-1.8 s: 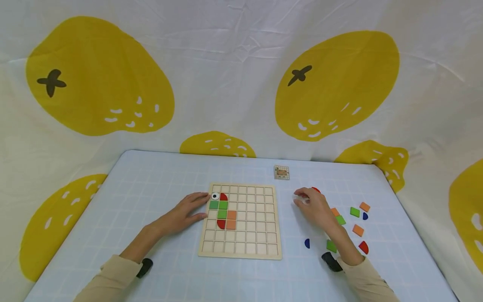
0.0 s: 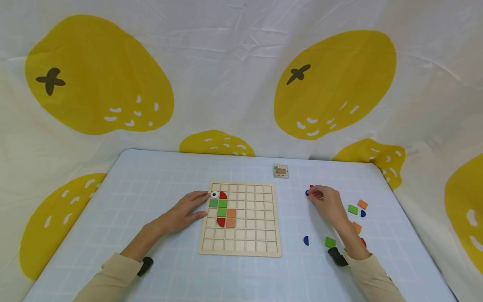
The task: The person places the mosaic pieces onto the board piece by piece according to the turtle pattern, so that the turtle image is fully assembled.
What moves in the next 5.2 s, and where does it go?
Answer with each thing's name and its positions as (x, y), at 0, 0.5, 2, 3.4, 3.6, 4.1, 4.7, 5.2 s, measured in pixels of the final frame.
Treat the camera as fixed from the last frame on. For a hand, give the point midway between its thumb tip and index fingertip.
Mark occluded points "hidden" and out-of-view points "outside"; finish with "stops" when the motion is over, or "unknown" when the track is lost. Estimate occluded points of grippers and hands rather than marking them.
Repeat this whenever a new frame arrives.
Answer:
orange square tile: (312, 195) (300, 197) (253, 206) (240, 213) stops
right hand: (309, 196) (297, 197) (253, 206) (240, 213) (241, 213) (255, 215) (278, 217) (298, 221)

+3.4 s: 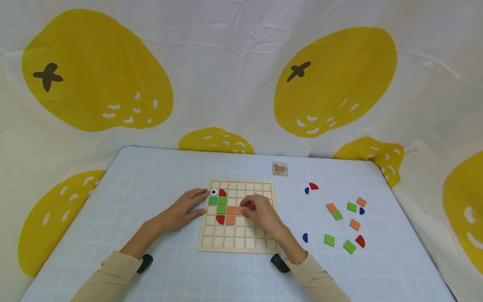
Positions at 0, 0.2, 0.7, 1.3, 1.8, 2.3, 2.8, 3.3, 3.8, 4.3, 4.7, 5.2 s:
green square tile: (329, 240) (329, 240) (329, 240) (329, 240) (330, 240) (331, 240) (331, 239) (327, 238) (310, 226) (296, 219) (285, 216) (270, 213)
right hand: (239, 211) (241, 211) (255, 213) (278, 214) (297, 219) (315, 231) (323, 239) (319, 238) (309, 227) (296, 220) (285, 216) (269, 215)

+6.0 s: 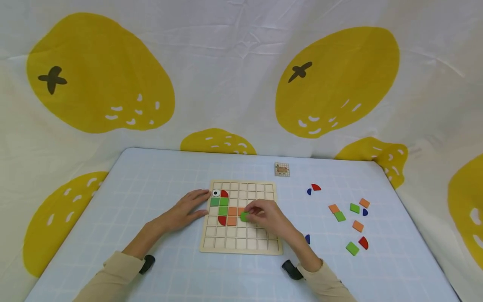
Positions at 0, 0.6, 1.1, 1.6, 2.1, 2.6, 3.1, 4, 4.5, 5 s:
green square tile: (352, 248) (352, 248) (352, 248) (352, 248) (352, 248) hidden hidden (354, 246) (337, 235) (321, 224)
right hand: (244, 217) (241, 222) (242, 222) (258, 218) (285, 217) (310, 219) (329, 230) (345, 246) (334, 238) (320, 227)

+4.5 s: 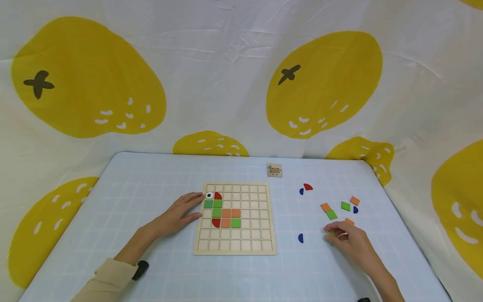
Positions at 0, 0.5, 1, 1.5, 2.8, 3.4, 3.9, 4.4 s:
green square tile: (328, 232) (313, 223) (297, 216) (277, 210) (245, 213) stops
right hand: (326, 236) (312, 225) (296, 216) (277, 212) (245, 214) (248, 214) (266, 212) (288, 207)

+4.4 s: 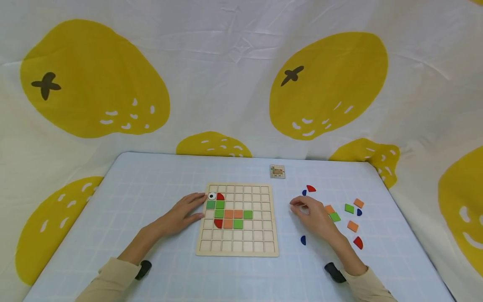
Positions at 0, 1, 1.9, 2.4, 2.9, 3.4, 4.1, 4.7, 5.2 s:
orange square tile: (329, 209) hidden (328, 207) (322, 207) (311, 208) (297, 206) (274, 208) (255, 217) (248, 223)
right hand: (291, 208) (325, 203) (324, 207) (320, 206) (312, 206) (296, 206) (272, 210) (254, 219) (248, 224)

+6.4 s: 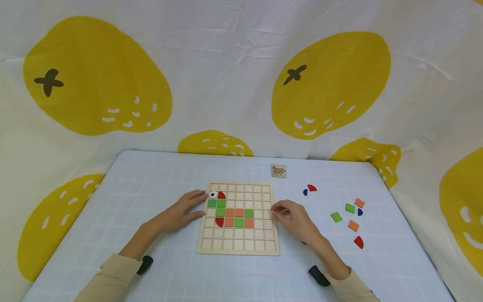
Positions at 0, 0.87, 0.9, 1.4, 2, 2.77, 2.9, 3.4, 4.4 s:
orange square tile: (353, 226) (353, 226) (353, 226) (353, 226) (354, 226) (344, 218) (338, 216) (321, 207) (286, 202)
right hand: (272, 215) (313, 210) (314, 210) (338, 217) (353, 228) (342, 220) (338, 217) (322, 208) (286, 203)

